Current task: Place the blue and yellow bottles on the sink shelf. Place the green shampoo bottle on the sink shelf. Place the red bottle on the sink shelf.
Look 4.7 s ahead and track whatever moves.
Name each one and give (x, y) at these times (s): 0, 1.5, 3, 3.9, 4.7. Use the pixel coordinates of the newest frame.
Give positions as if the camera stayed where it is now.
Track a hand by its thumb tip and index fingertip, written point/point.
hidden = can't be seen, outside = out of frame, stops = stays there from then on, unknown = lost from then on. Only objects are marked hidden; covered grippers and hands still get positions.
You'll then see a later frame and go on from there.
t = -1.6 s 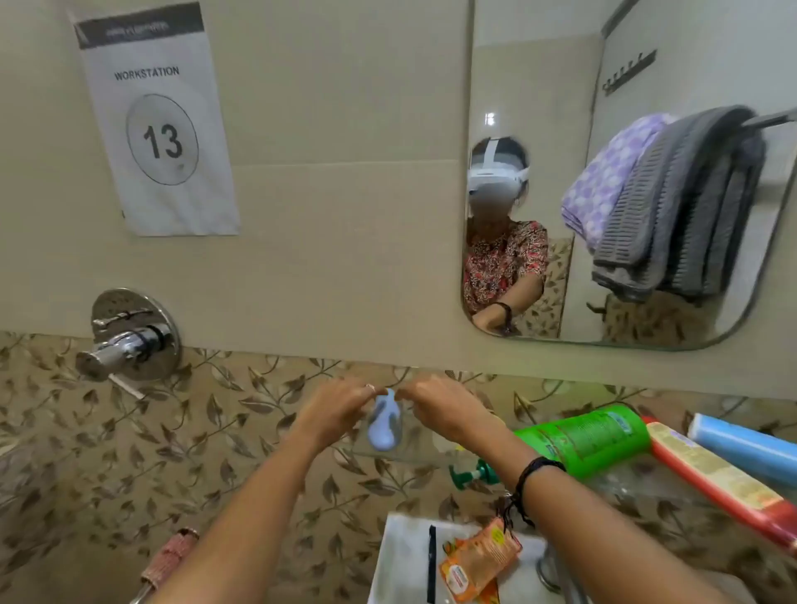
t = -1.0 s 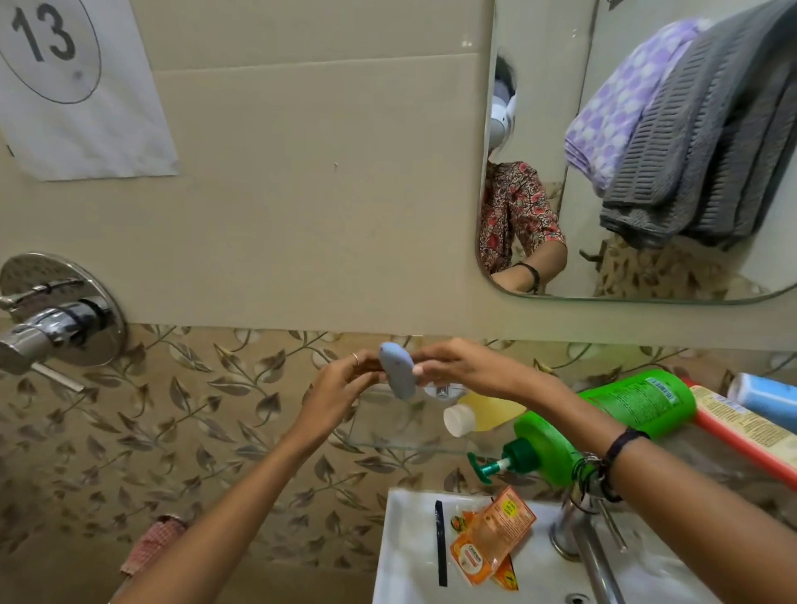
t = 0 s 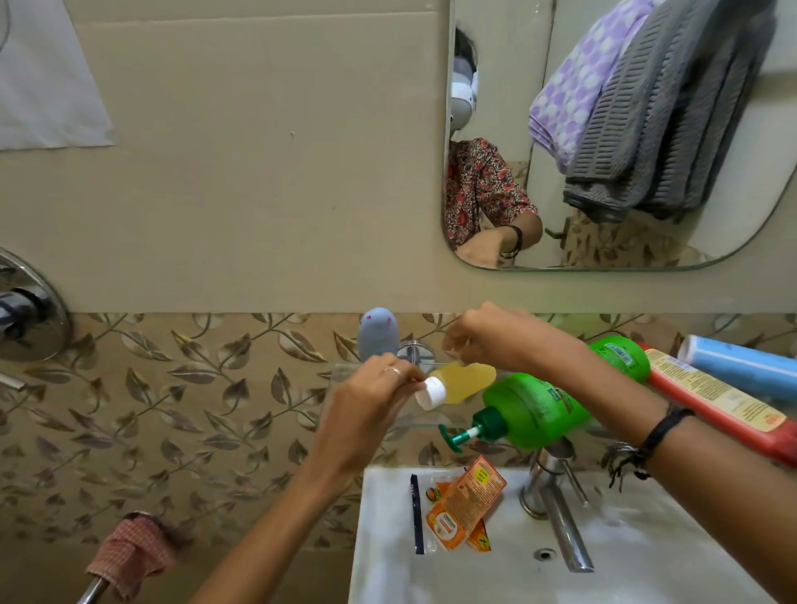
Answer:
small yellow squeeze bottle: (456, 382) (444, 341) stops
green shampoo pump bottle: (554, 401) (554, 401) (571, 360) (537, 300) (528, 307)
red bottle: (720, 405) (720, 405) (720, 405) (720, 405) (674, 389)
left hand: (419, 389)/(418, 377) (451, 359)/(432, 332) (520, 324)/(562, 330) (547, 295)/(528, 225) (719, 413)/(723, 383)
right hand: (461, 354)/(444, 346) (453, 338)/(446, 317) (586, 392)/(579, 321) (560, 303)/(564, 245) (715, 430)/(714, 368)

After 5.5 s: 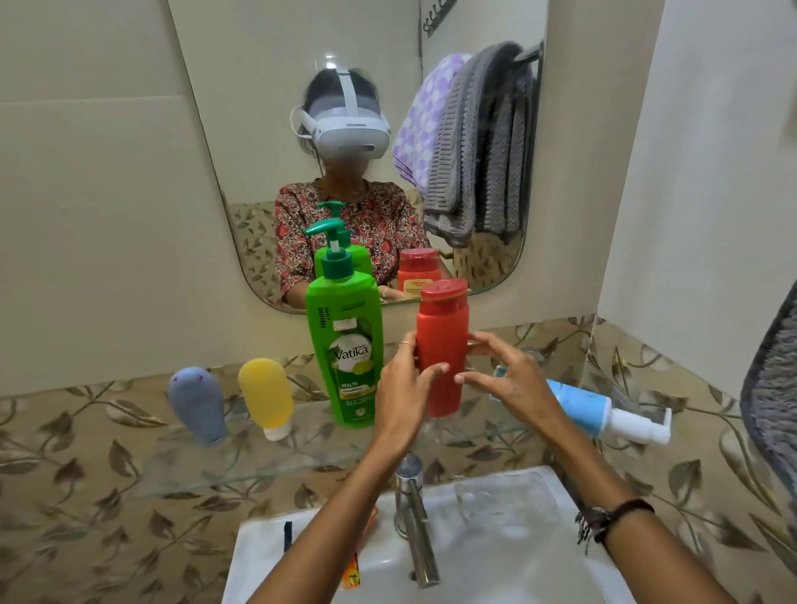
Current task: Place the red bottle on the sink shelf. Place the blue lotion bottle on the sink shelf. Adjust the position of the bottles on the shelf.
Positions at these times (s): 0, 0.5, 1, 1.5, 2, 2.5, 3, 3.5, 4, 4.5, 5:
blue lotion bottle with white pump: (585, 408) (585, 408) (585, 408) (585, 408) outside outside outside (542, 430) (540, 332) (531, 342) (526, 334)
left hand: (447, 358)/(432, 332) (446, 384)/(421, 345) (631, 514)/(625, 496) outside outside outside outside/(417, 589) (544, 469)/(514, 417) (532, 366)/(517, 323) (522, 395)/(507, 350) (525, 382)/(502, 338)
right hand: (452, 383)/(459, 333) (455, 378)/(458, 338) (504, 379)/(500, 352) (483, 584)/(482, 592) outside outside outside/(431, 597) (546, 489)/(540, 427) (533, 377)/(543, 329) (526, 383)/(530, 339) (525, 368)/(527, 332)

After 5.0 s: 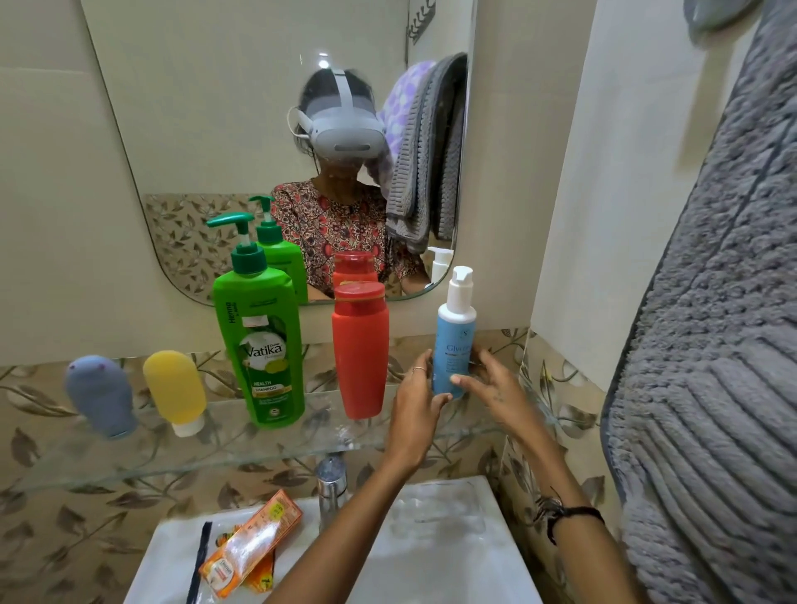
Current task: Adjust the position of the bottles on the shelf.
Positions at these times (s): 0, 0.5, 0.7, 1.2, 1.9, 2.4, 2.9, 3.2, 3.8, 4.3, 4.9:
small blue squeeze bottle: (100, 395) (100, 395) (100, 395) (100, 395) (100, 395) (100, 395) (100, 395) (100, 395) (100, 395) (99, 394) (194, 384)
small yellow squeeze bottle: (176, 391) (176, 391) (176, 391) (176, 391) (176, 391) (176, 391) (172, 390) (187, 383) (259, 373) stops
green shampoo pump bottle: (261, 340) (261, 340) (261, 340) (261, 340) (266, 336) (325, 332) (318, 337) stops
red bottle: (361, 350) (361, 350) (369, 344) (402, 335) stops
left hand: (449, 390)/(432, 345) (359, 403)/(331, 370) (365, 396)/(352, 371) (397, 393)/(384, 374) (260, 392)/(238, 359) (316, 384)/(297, 354) (182, 426)/(165, 404) (184, 412)/(182, 391) (243, 409)/(234, 386) (100, 416)/(69, 398) (180, 408)/(181, 388)
right hand: (450, 377)/(459, 340) (386, 402)/(395, 372) (381, 400)/(386, 373) (412, 397)/(418, 378) (277, 402)/(294, 372) (331, 396)/(349, 370) (231, 410)/(238, 396) (198, 405)/(213, 388) (267, 404)/(293, 386) (118, 411)/(153, 384) (194, 404)/(210, 389)

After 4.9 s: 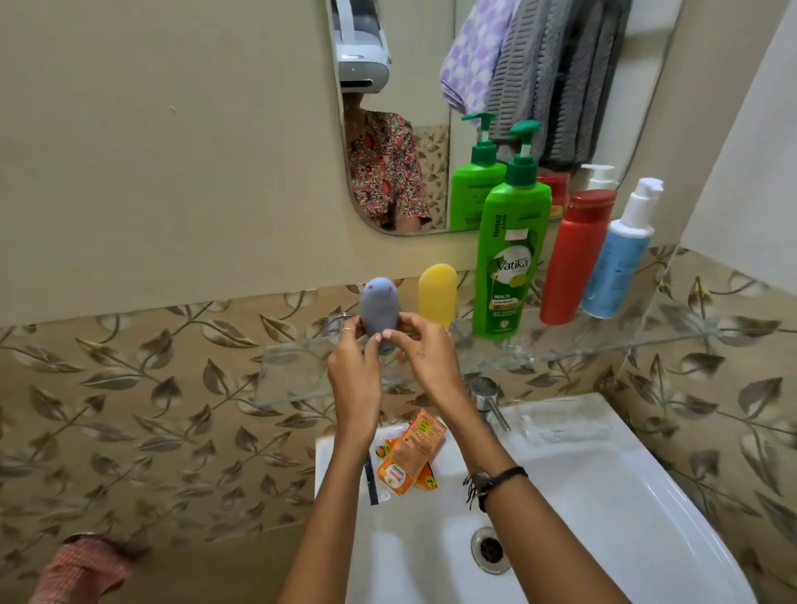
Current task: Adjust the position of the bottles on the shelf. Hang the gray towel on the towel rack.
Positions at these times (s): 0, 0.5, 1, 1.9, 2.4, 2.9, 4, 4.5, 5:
left hand: (374, 332)/(366, 316) (377, 339)/(362, 320) (461, 347)/(464, 343) unknown
right hand: (384, 329)/(388, 316) (393, 335)/(398, 326) (466, 338)/(456, 333) unknown

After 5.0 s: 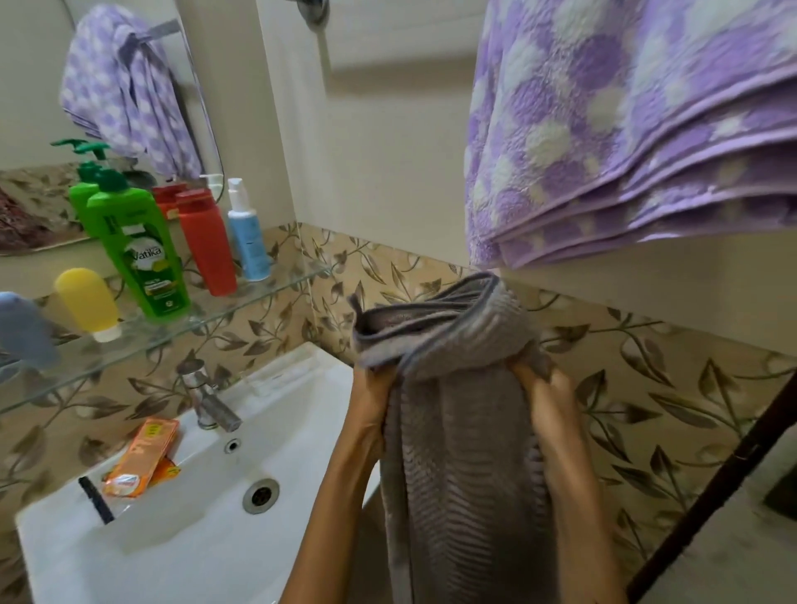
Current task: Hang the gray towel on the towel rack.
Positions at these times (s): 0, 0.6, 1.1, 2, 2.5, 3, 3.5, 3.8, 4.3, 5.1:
gray ribbed towel: (461, 430) (445, 430) (415, 440) (432, 446) (471, 488) (487, 505) (484, 494) (484, 480) (454, 458) (350, 254)
left hand: (399, 364)/(397, 352) (478, 392)/(467, 348) (390, 345)/(367, 338) (403, 347)/(411, 346) (477, 379)/(480, 374) (414, 436)/(414, 431) (370, 418)/(378, 430) (357, 363)/(362, 352) (335, 320)/(343, 308) (230, 202)/(178, 56)
right hand: (507, 346)/(502, 344) (466, 330)/(475, 335) (479, 344)/(478, 317) (461, 363)/(452, 361) (511, 372)/(500, 378) (568, 371)/(550, 371) (603, 377)/(597, 376) (635, 369)/(622, 379) (616, 373)/(598, 385) (421, 260)/(388, 158)

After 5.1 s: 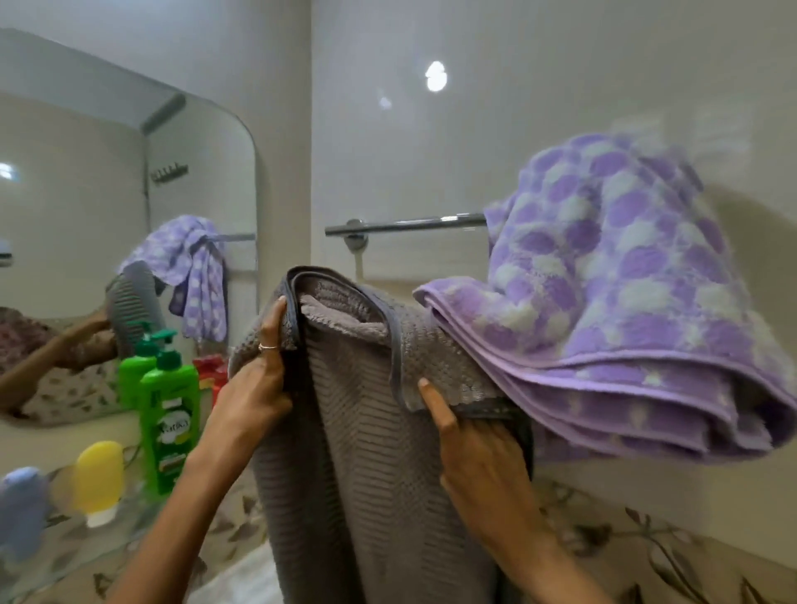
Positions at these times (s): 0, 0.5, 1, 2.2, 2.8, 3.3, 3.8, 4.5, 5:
gray ribbed towel: (380, 442) (381, 352) (381, 282) (404, 316) (397, 336) (378, 334) (424, 294) (421, 317) (405, 320)

